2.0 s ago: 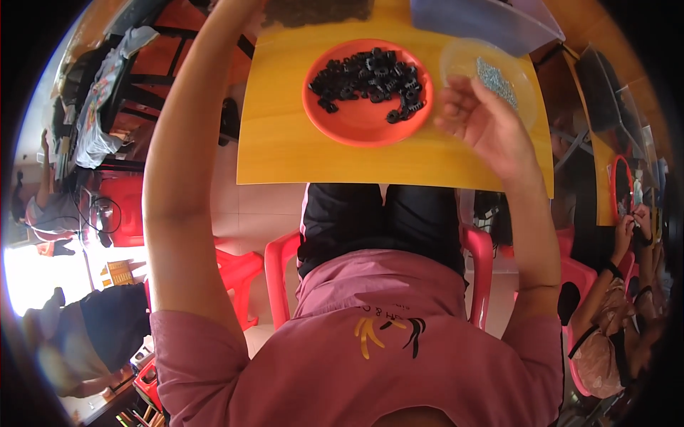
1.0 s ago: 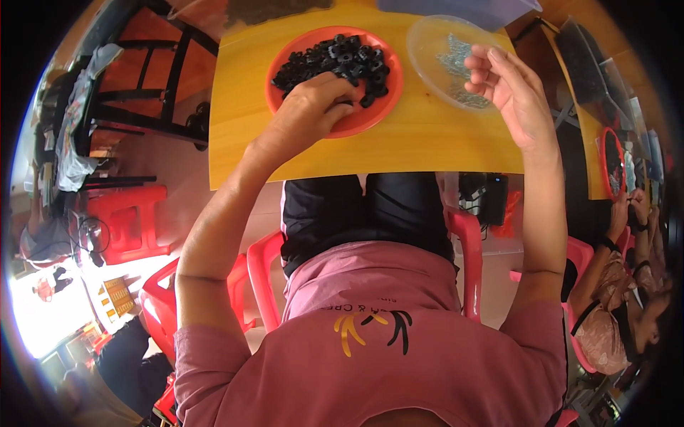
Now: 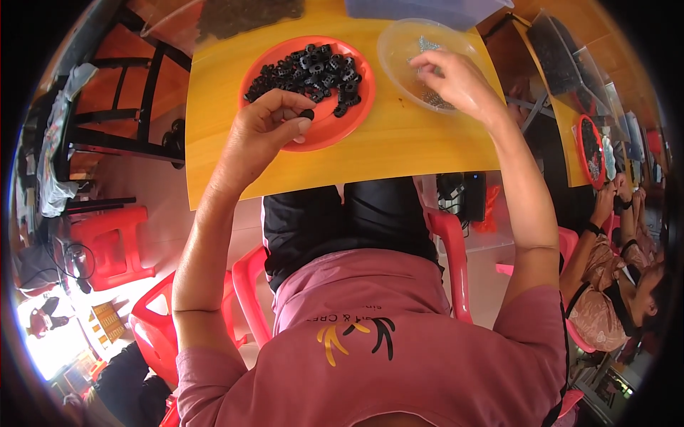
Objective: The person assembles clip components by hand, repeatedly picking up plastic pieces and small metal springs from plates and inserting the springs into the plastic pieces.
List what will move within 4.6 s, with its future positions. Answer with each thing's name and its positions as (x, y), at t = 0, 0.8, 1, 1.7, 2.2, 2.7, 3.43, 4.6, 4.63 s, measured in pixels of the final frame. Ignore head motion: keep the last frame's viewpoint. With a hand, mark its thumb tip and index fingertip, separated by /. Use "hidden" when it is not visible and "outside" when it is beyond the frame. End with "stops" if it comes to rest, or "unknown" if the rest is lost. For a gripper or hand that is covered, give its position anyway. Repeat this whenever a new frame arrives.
black plastic clip housing: (307, 114) (317, 120) (319, 120) (320, 122) (315, 116) (317, 118) (329, 110) (329, 154) (329, 157)
left hand: (309, 121)/(311, 106) (317, 126)/(320, 113) (319, 126)/(322, 113) (320, 129)/(320, 113) (315, 121)/(315, 109) (314, 124)/(315, 108) (322, 113)/(325, 99) (320, 158)/(325, 142) (319, 160)/(324, 144)
right hand: (424, 77)/(422, 69) (432, 63)/(434, 59) (435, 83)/(437, 80) (431, 92)/(427, 86) (432, 83)/(430, 81) (428, 83)/(429, 77) (360, 120)/(363, 116) (338, 148)/(344, 143) (337, 147)/(343, 142)

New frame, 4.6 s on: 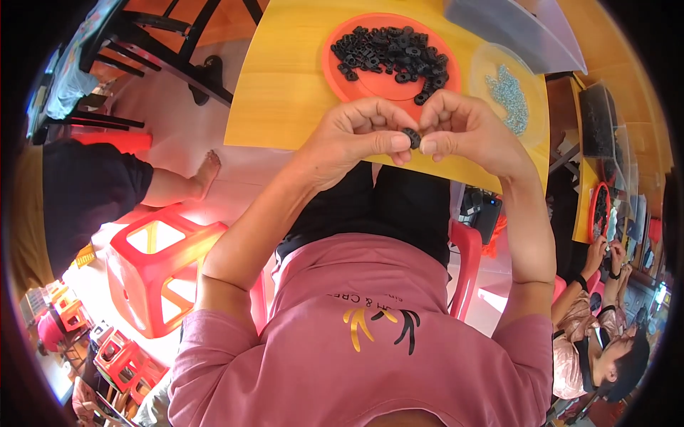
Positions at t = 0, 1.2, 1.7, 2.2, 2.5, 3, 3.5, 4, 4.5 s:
black plastic clip housing: (411, 138) (346, 90) (352, 93) (363, 88) (386, 92) (398, 99) (397, 101) (398, 88) (412, 93)
small black plastic plunger: hidden (385, 80) (392, 82) (401, 85) (407, 94) (412, 99) (408, 99) (407, 88) (422, 90)
left hand: (402, 137)/(409, 124) (336, 93)/(345, 80) (340, 94)/(349, 81) (352, 90)/(362, 77) (374, 94)/(384, 79) (391, 100)/(399, 89) (394, 104)/(398, 94) (396, 90)/(397, 82) (410, 97)/(413, 86)
right hand: (426, 131)/(429, 129) (397, 75)/(396, 68) (389, 96)/(389, 85) (406, 89)/(402, 82) (419, 98)/(404, 83) (422, 101)/(413, 90) (416, 100)/(410, 94) (417, 90)/(414, 82) (439, 69)/(395, 91)

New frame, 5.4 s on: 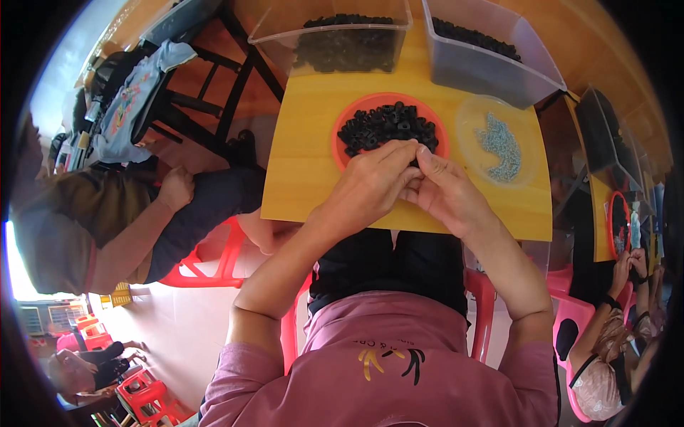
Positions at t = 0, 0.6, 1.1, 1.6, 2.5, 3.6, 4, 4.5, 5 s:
black plastic clip housing: hidden hidden hidden (387, 163) (409, 153) (397, 194) (395, 213) (384, 203) (384, 202)
small metal spring: hidden hidden hidden hidden (439, 162) (403, 191) (397, 195) stops
left hand: (410, 170)/(419, 147) outside (393, 161)/(399, 152) (384, 167)/(392, 157) (405, 162)/(410, 146) (389, 193)/(396, 180) (386, 213)/(393, 203) (374, 204)/(379, 190) (375, 205)/(380, 191)
right hand: (433, 145)/(401, 160) (507, 144)/(481, 142) (536, 144)/(522, 139) (486, 161)/(492, 161) (448, 167)/(440, 156) (409, 193)/(406, 182) (401, 208)/(399, 200) (396, 200)/(396, 191) (399, 202)/(394, 188)

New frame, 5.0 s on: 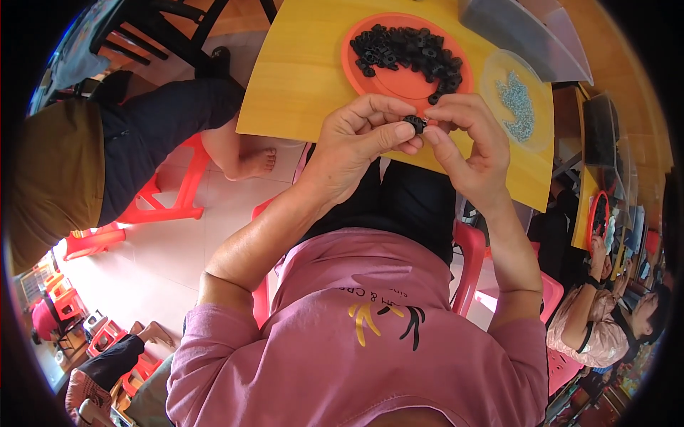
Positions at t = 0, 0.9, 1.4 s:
black plastic clip housing: (415, 124) (406, 124) (397, 120)
small metal spring: (427, 121) (428, 117) (412, 120)
left hand: (405, 125)/(410, 110) (396, 125)/(400, 110) (389, 126)/(387, 110)
right hand: (433, 128)/(434, 111) (430, 124)/(433, 113) (416, 122)/(418, 118)

